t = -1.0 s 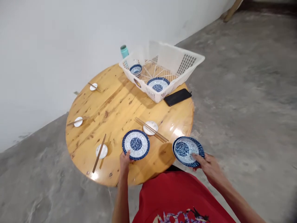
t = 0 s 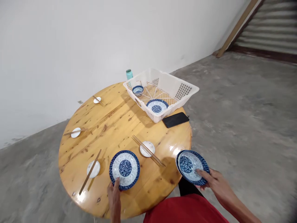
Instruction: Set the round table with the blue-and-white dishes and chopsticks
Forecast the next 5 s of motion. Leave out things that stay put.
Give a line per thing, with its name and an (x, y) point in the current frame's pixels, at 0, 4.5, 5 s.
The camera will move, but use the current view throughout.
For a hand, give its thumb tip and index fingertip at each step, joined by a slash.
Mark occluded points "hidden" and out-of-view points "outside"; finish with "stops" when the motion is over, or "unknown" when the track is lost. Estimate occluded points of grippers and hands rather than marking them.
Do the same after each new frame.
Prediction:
blue-and-white plate: (124, 170) (162, 108) (162, 108)
stack of blue-and-white bowls: (193, 167) hidden (146, 89)
left hand: (120, 176)/(121, 180) (202, 200)/(199, 199) (164, 164)/(160, 169)

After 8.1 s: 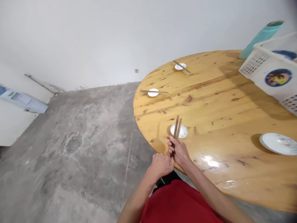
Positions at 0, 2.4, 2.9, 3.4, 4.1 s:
bunch of wooden chopsticks: (176, 133) (153, 91) (155, 103) (154, 104) (161, 94)
pair of wooden chopsticks: (182, 66) (182, 66) (182, 66) (182, 66) (189, 62)
left hand: (172, 158)/(169, 157) (153, 86)/(157, 83) (155, 105)/(156, 106) (174, 67)/(177, 67) (179, 65)/(178, 67)
right hand: (168, 135)/(168, 137) (147, 88)/(147, 94) unknown

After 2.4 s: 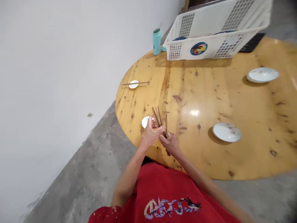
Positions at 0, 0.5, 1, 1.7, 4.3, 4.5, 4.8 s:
bunch of wooden chopsticks: (161, 128) (187, 139) (179, 139) (174, 123) (183, 142) (185, 144) (186, 141)
pair of wooden chopsticks: (136, 83) (136, 83) (136, 83) (142, 80) hidden hidden hidden
small white dish: (134, 84) (134, 84) (134, 84) (134, 84) (135, 85) (136, 84) (145, 106)
left hand: (164, 127)/(158, 119) (199, 143)/(196, 141) (138, 92)/(138, 90) (137, 88)/(138, 89) (133, 87)/(134, 89) (134, 86)/(137, 87) (142, 106)/(140, 109)

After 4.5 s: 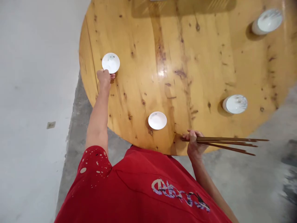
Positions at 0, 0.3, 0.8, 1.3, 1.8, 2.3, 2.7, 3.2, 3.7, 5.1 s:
bunch of wooden chopsticks: (224, 142) (221, 137) (226, 142) (250, 162) outside outside outside outside outside outside
small white dish: (111, 63) (150, 103) (157, 119) (165, 118) (251, 100) (243, 97) (242, 98) (248, 99) (250, 102) hidden
small white dish: (157, 120) (157, 120) (157, 120) (159, 119) (235, 100) hidden hidden hidden hidden hidden
small white dish: (235, 104) (235, 104) (235, 104) (235, 104) (235, 104) (231, 99) hidden hidden hidden hidden
left hand: (108, 67)/(112, 68) (140, 102)/(140, 107) (148, 117)/(145, 115) (156, 115)/(154, 118) (229, 99)/(226, 101) (227, 97)/(220, 95) (229, 99)/(223, 97) (235, 101)/(224, 99) (237, 106)/(223, 103) unknown
right hand: (191, 128)/(189, 131) (191, 128)/(189, 131) (196, 132)/(191, 134) (217, 143)/(205, 143) (289, 163)/(266, 160) outside outside outside outside outside

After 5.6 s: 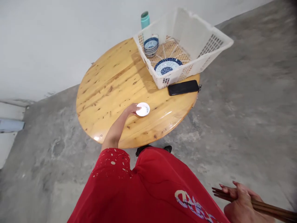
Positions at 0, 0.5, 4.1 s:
bunch of wooden chopsticks: (233, 200) outside outside
small white dish: (142, 109) (141, 109) (170, 42)
left hand: (143, 109)/(141, 108) (144, 110)/(142, 107) (169, 39)/(168, 42)

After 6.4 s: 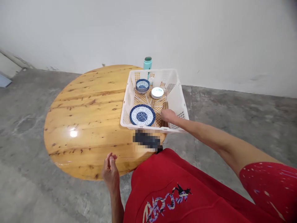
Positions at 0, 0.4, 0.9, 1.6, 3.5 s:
left hand: (111, 157)/(112, 154) (112, 162)/(113, 159) (117, 156)/(117, 155) (117, 157)/(118, 156) (118, 164)/(119, 162)
right hand: (159, 117)/(160, 115) (155, 113)/(149, 110) (160, 117)/(156, 116) (165, 118)/(161, 116) unknown

